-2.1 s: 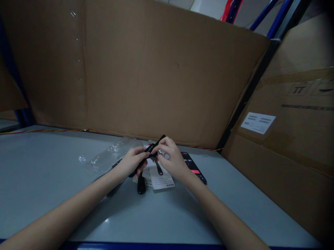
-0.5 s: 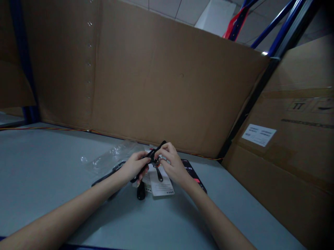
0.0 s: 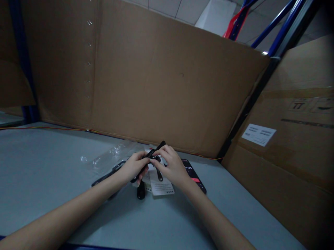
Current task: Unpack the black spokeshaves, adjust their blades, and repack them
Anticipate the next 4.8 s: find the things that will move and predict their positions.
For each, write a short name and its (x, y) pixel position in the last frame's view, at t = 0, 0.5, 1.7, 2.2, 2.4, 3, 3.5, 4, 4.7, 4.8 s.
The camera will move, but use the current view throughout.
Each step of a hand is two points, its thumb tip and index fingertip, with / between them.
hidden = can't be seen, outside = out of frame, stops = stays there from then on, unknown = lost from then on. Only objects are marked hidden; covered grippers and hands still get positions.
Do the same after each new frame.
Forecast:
black spokeshave: (150, 157) (150, 157) (150, 157) (150, 157) (150, 157) (145, 166) stops
black blade cap with screw: (155, 159) (155, 159) (154, 160) (153, 163) (153, 164) (152, 167) stops
left hand: (152, 159)/(153, 160) (152, 159)/(153, 160) (151, 160)/(153, 160) (152, 160)/(153, 161) (153, 160)/(153, 162) (152, 165)/(151, 167) stops
right hand: (154, 161)/(154, 157) (163, 157)/(155, 152) (163, 159)/(157, 161) (160, 159)/(158, 160) (156, 160)/(156, 160) (159, 164)/(153, 166) (160, 164)/(150, 159) (162, 162)/(154, 160) (159, 166)/(154, 167) (159, 167)/(154, 168)

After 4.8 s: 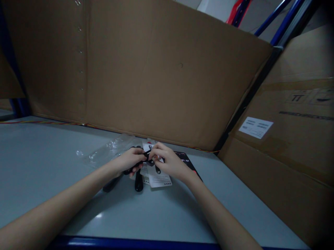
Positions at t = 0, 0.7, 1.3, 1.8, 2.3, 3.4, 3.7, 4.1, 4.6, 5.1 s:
black spokeshave: (144, 158) (143, 159) (143, 158) (144, 151) (146, 148) (138, 146) (135, 146) (132, 141) (131, 144) (127, 158)
black blade cap with screw: (150, 160) (150, 160) (150, 158) (168, 163) (171, 163) stops
printed product card: (158, 167) (158, 167) (158, 167) (158, 167) (158, 167) (158, 167) (158, 167) (156, 164) (148, 156) (150, 157)
left hand: (149, 158)/(149, 160) (149, 159)/(148, 160) (149, 159)/(149, 161) (147, 153)/(146, 154) (149, 151)/(149, 152) (142, 146)/(141, 148) (142, 148)/(138, 149) (139, 144)/(136, 144) (137, 147)/(133, 147) (133, 159)/(132, 161)
right hand: (157, 160)/(151, 161) (154, 160)/(150, 161) (160, 154)/(156, 152) (169, 161)/(167, 158) (154, 151)/(156, 156) (170, 157)/(167, 157) (166, 155)/(167, 156) (150, 174)/(146, 157) (149, 159)/(148, 147) (153, 169)/(147, 158)

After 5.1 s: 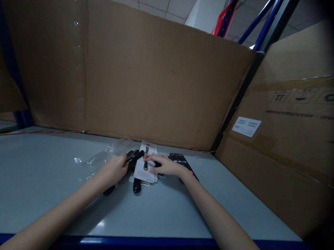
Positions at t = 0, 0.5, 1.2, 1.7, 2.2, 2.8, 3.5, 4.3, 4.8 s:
black spokeshave: (125, 162) (120, 164) (121, 163) (123, 162) (123, 162) (126, 151) (137, 161) (144, 166) (143, 167)
black spokeshave: (108, 168) (107, 166) hidden hidden hidden (114, 162) stops
black blade cap with screw: (164, 164) (164, 164) (164, 164) (170, 157) (169, 157) (167, 158) (160, 147) (152, 157) (150, 156)
steel spokeshave blade: hidden hidden hidden hidden hidden hidden (156, 151) (150, 168) (146, 167)
left hand: (131, 163)/(130, 165) (119, 163)/(119, 167) (131, 162)/(121, 164) (134, 163)/(125, 163) (133, 164)/(124, 164) (133, 146)/(131, 147) (140, 153)/(144, 155) (147, 167)/(148, 159) (146, 168)/(148, 158)
right hand: (150, 171)/(145, 161) (148, 170)/(148, 155) (169, 153)/(170, 152) (167, 162)/(166, 156) (166, 165)/(166, 157) (161, 165)/(163, 160) (159, 151)/(161, 147) (152, 165)/(151, 158) (152, 160)/(152, 154)

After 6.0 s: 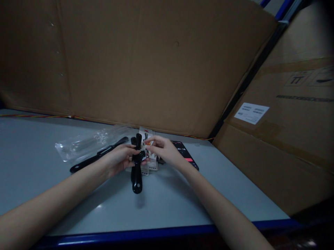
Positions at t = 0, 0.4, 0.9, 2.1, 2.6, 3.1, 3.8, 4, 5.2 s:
left hand: (142, 153)/(145, 148) (140, 150)/(141, 146) (141, 152)/(143, 148) (143, 157)/(142, 146) (143, 159)/(143, 147) (143, 161)/(144, 149) (144, 160)/(144, 151) (144, 159)/(145, 151) (147, 159)/(145, 149)
right hand: (147, 147)/(145, 144) (168, 145)/(167, 143) (158, 152)/(159, 149) (152, 152)/(144, 153) (147, 151)/(145, 146) (145, 152)/(139, 155) (144, 156)/(139, 156) (144, 158)/(140, 155) (143, 152)/(150, 158)

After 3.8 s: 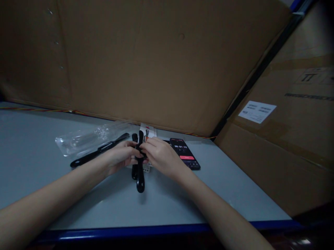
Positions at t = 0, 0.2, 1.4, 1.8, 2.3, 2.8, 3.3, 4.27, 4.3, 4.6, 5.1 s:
right hand: (145, 153)/(140, 152) (145, 155)/(141, 152) (144, 148)/(151, 154) (149, 142)/(145, 154) (148, 145)/(147, 154) (147, 144)/(150, 151) (146, 145)/(147, 154) (144, 146)/(146, 153) (145, 146)/(146, 153) (144, 146)/(148, 150) (146, 154)/(146, 144)

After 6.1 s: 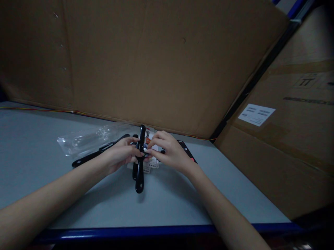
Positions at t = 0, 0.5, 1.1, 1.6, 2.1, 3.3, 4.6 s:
black spokeshave: (142, 151) (141, 151) (142, 152) (142, 150) (139, 145) (158, 127) (130, 140)
black blade cap with screw: (145, 149) (144, 151) hidden hidden (142, 141) (158, 123) (132, 138)
clear plastic blister pack: (93, 138) (93, 138) (93, 138) (93, 138) (93, 138) (102, 99) (127, 141)
left hand: (145, 156)/(145, 142) (146, 156)/(144, 142) (146, 159)/(144, 142) (147, 159)/(150, 143) (148, 147)/(146, 138) (108, 103)/(107, 101) (132, 133)/(134, 130)
right hand: (149, 151)/(150, 151) (149, 151)/(146, 148) (145, 150)/(149, 152) (145, 149)/(147, 153) (148, 139)/(151, 145) (157, 132)/(154, 138) (157, 137)/(156, 136)

